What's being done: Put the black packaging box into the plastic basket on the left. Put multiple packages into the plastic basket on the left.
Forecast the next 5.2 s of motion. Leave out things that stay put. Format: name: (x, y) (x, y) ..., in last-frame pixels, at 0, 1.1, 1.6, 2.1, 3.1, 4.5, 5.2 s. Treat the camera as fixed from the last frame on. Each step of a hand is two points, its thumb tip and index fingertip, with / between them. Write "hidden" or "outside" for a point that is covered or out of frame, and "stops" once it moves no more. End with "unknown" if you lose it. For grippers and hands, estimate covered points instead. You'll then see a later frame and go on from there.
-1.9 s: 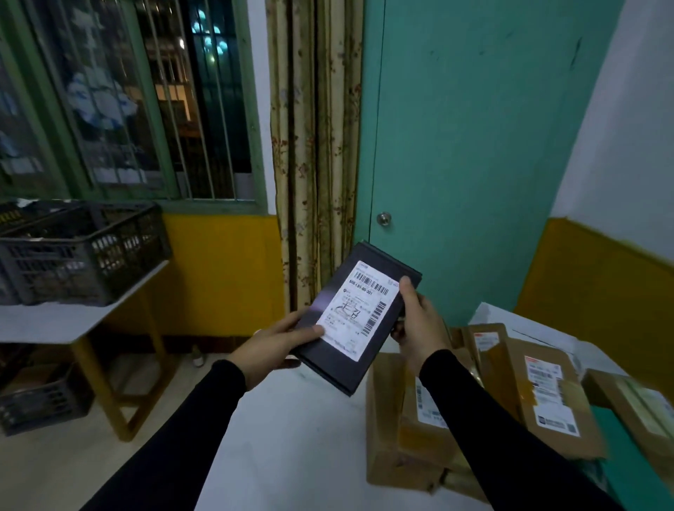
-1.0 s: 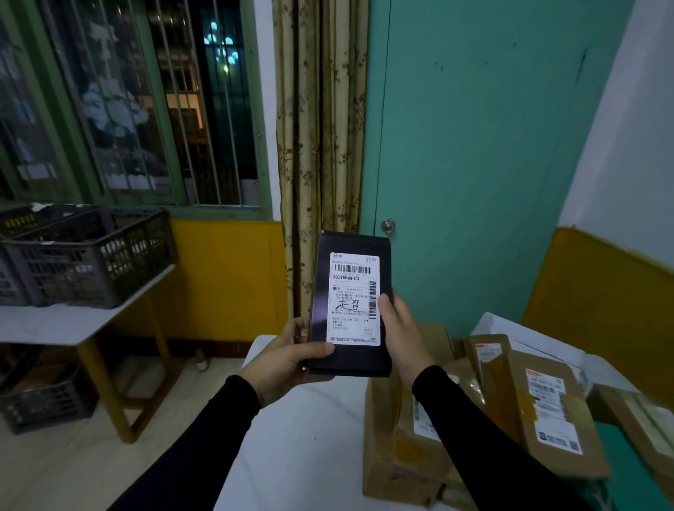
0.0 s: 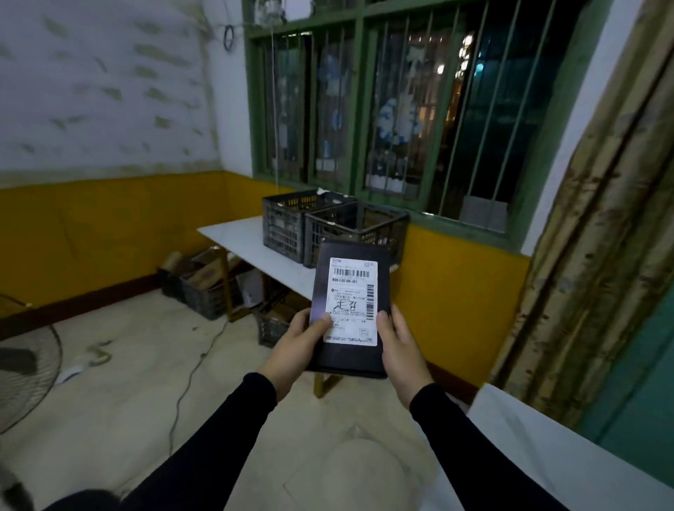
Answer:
black packaging box with white label: (351, 308) (250, 194) (271, 174) (300, 188) (289, 228) (275, 186) hidden
left hand: (329, 314)/(327, 309) (234, 186)/(238, 192) (262, 169)/(265, 172) (297, 189)/(297, 193) (290, 214)/(287, 218) (326, 168)/(332, 170) (401, 226)/(402, 230)
right hand: (378, 310)/(377, 295) (258, 192)/(266, 190) (280, 179)/(287, 179) (307, 189)/(315, 190) (292, 224)/(293, 229) (332, 177)/(334, 180) (368, 261)/(381, 270)

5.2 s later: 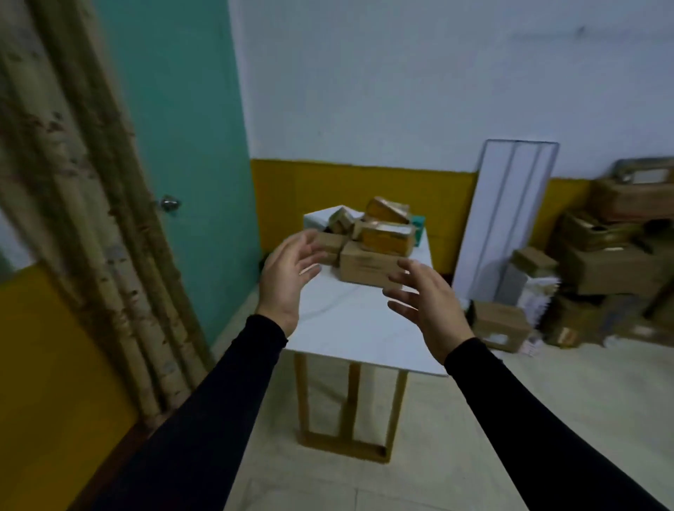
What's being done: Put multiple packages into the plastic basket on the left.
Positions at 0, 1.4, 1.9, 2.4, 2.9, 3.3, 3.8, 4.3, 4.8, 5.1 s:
small cardboard box with red-bordered sticker: (388, 238) (388, 238) (393, 236) (381, 235) (388, 286) (402, 274) (414, 266) stops
long BABI cardboard box with yellow tape: (371, 266) (371, 266) (371, 266) (371, 266) (372, 269) (370, 273) (371, 277) (360, 238) (361, 206) (365, 197)
left hand: (300, 238)/(320, 235) (388, 208)/(389, 212) (398, 227)/(392, 233) (384, 236)/(374, 238) (389, 291)/(379, 300) (384, 275)/(372, 281) (392, 260)/(380, 258) (381, 236)/(374, 230) (390, 192)/(382, 195) (402, 180)/(374, 185)
right hand: (411, 262)/(397, 264) (417, 195)/(413, 201) (399, 221)/(392, 225) (388, 224)/(382, 230) (397, 262)/(381, 241) (387, 249)/(377, 247) (388, 251)/(382, 257) (391, 206)/(371, 217) (397, 189)/(386, 183) (406, 184)/(391, 184)

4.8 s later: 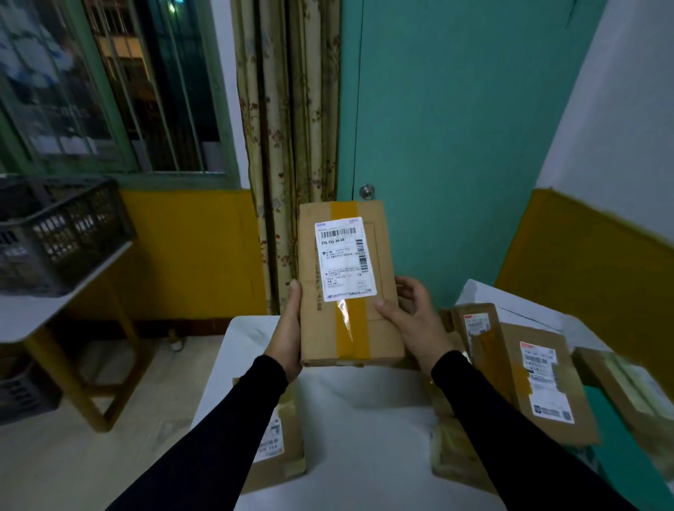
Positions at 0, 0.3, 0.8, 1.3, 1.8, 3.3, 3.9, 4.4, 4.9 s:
long BABI cardboard box with yellow tape: (348, 284) (358, 277) (327, 256) (263, 264) outside outside outside outside outside
left hand: (301, 281)/(334, 286) (326, 279)/(314, 257) (304, 271)/(297, 255) (228, 279)/(226, 270) outside outside outside outside outside
right hand: (374, 301)/(391, 279) (377, 303)/(391, 288) (376, 294)/(375, 283) (318, 287)/(308, 276) outside outside outside outside outside

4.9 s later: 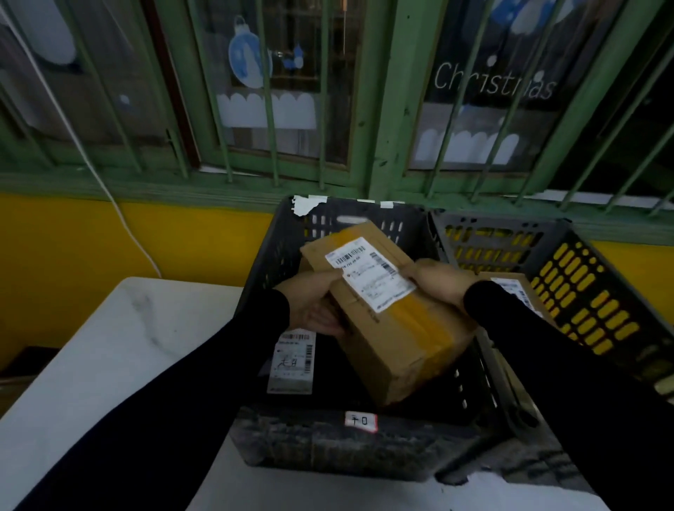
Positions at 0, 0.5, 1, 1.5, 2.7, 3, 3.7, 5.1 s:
long BABI cardboard box with yellow tape: (384, 308) (347, 272) (313, 261) (313, 259) hidden hidden hidden (344, 271)
left hand: (348, 272)/(342, 291) (329, 262)/(329, 254) (308, 267)/(304, 254) (303, 246)/(299, 234) unknown
right hand: (396, 262)/(401, 272) (372, 265)/(373, 252) (333, 260)/(345, 240) (354, 239)/(358, 236) unknown

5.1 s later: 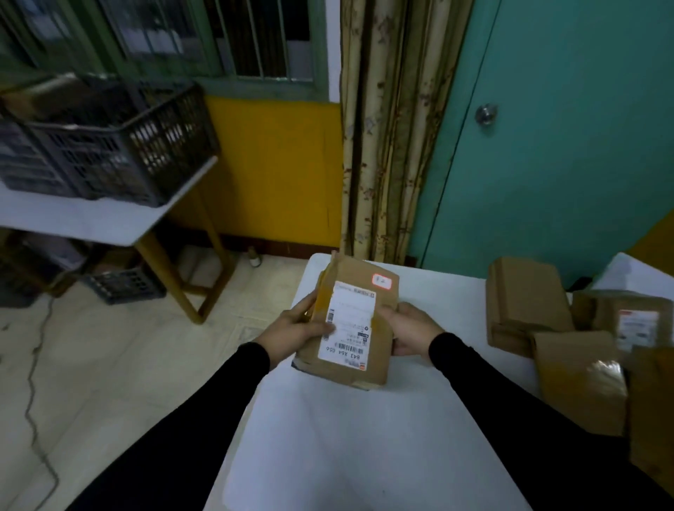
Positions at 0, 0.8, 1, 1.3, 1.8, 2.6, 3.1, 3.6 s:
small cardboard box with red-bordered sticker: (349, 322) (331, 330) (356, 244) (352, 216) (351, 216) (91, 225) outside outside
left hand: (336, 328)/(330, 290) (322, 270)/(321, 243) (296, 222)/(277, 204) (304, 204)/(293, 184) (303, 198)/(301, 181) (41, 227)/(74, 220) outside outside
right hand: (371, 302)/(370, 314) (356, 302)/(354, 274) (382, 251)/(380, 246) (381, 233)/(376, 222) (393, 229)/(386, 210) (135, 206)/(153, 190) outside outside

